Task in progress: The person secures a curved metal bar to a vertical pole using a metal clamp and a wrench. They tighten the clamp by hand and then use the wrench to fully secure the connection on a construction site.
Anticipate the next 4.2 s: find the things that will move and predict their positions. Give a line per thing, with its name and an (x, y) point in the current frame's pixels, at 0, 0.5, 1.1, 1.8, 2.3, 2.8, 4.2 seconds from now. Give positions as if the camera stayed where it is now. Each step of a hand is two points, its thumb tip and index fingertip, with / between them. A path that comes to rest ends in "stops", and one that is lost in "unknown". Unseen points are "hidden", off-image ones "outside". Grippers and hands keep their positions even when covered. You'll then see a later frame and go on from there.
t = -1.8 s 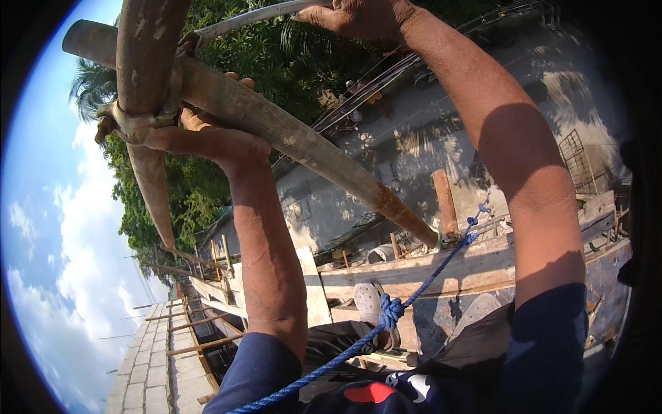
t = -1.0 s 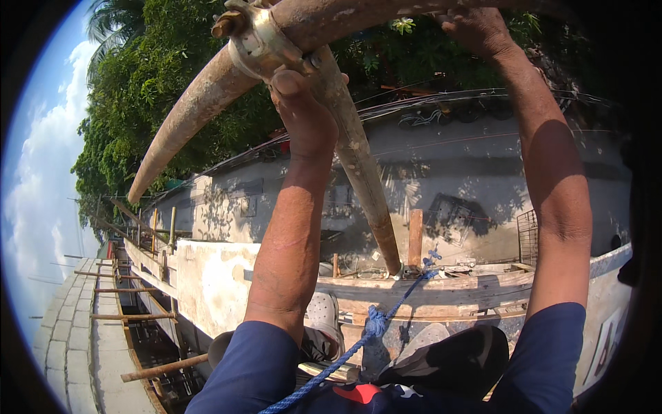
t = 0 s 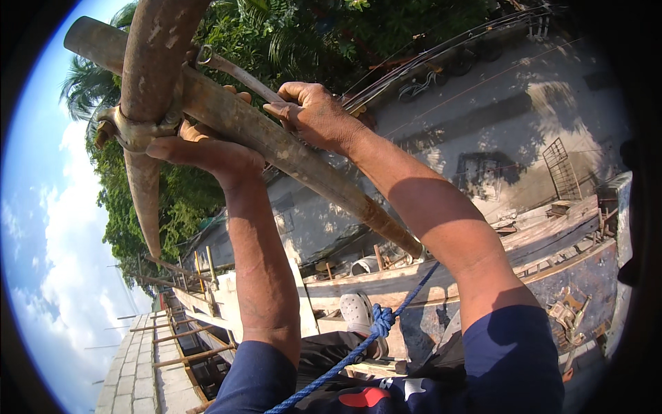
silver ring wrench: (259, 88) (253, 79) (259, 60) (261, 61) (283, 25) outside (126, 35)
left hand: (152, 166)/(194, 85) (150, 165)/(191, 83) (152, 166)/(193, 83) (153, 163)/(196, 83) (159, 154)/(190, 83) (172, 137)/(212, 83) (220, 79)/(209, 64)
right hand: (266, 108)/(277, 113) (258, 96)/(265, 100) (275, 77)/(287, 79) (274, 75)/(293, 77) (293, 28)/(310, 24) (304, 6)/outside (105, 17)/outside

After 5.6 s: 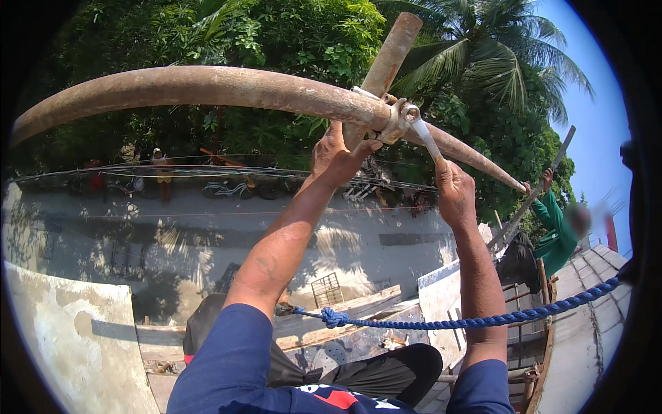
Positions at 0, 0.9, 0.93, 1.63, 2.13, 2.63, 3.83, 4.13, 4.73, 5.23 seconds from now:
silver ring wrench: (432, 148) (382, 156) (380, 154) (445, 127) (422, 142) (410, 171) (450, 133) (446, 138) (432, 146) (423, 151)
left hand: (382, 148)/(341, 112) (385, 146)/(344, 108) (384, 145)/(344, 108) (384, 145)/(344, 109) (384, 143)/(342, 104) (384, 143)/(341, 106) (394, 147)/(344, 106) (393, 145)/(347, 107) (271, 69)/(274, 54) (274, 69)/(276, 64)
right hand: (438, 161)/(438, 183) (405, 151)/(388, 182) (400, 157)/(377, 184) (454, 130)/(471, 143) (422, 138)/(419, 165) (416, 168)/(402, 201) (452, 140)/(446, 145) (449, 151)/(439, 151) (439, 161)/(442, 183) (424, 163)/(424, 184)

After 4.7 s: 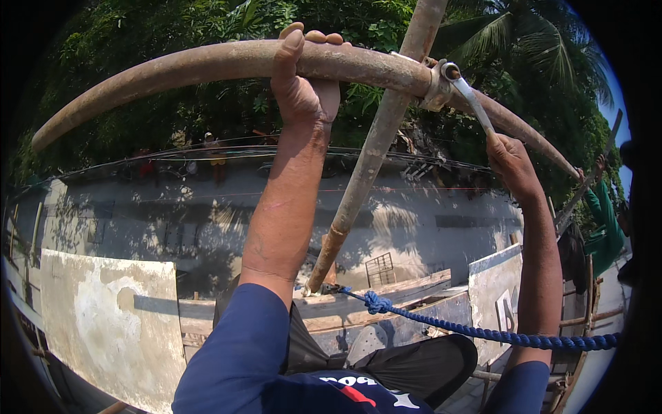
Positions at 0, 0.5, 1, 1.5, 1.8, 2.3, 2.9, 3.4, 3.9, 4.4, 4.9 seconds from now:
silver ring wrench: (482, 116) (473, 121) (471, 119) (489, 98) (486, 75) (491, 80) (463, 127) (491, 136) (496, 86) (492, 99) (472, 153)
right hand: (490, 133)/(495, 158) (474, 134)/(476, 159) (483, 129)/(484, 160) (504, 105)/(503, 114) (500, 80)/(511, 77) (511, 97)/(529, 96) (472, 148)/(462, 172) (493, 158)/(483, 184) (518, 92)/(527, 97) (498, 107)/(514, 130) (478, 173)/(477, 196)

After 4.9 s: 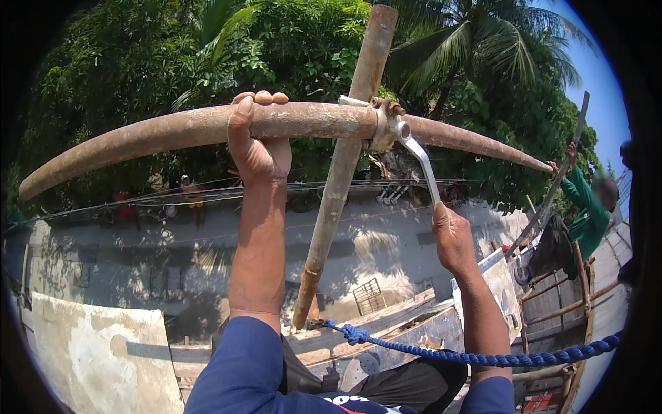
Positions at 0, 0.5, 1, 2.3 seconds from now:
silver ring wrench: (430, 181) (454, 127) (445, 94) (446, 120)
right hand: (437, 200)/(441, 221) (475, 136)/(492, 148) (464, 82)/(486, 71) (453, 131)/(483, 136)

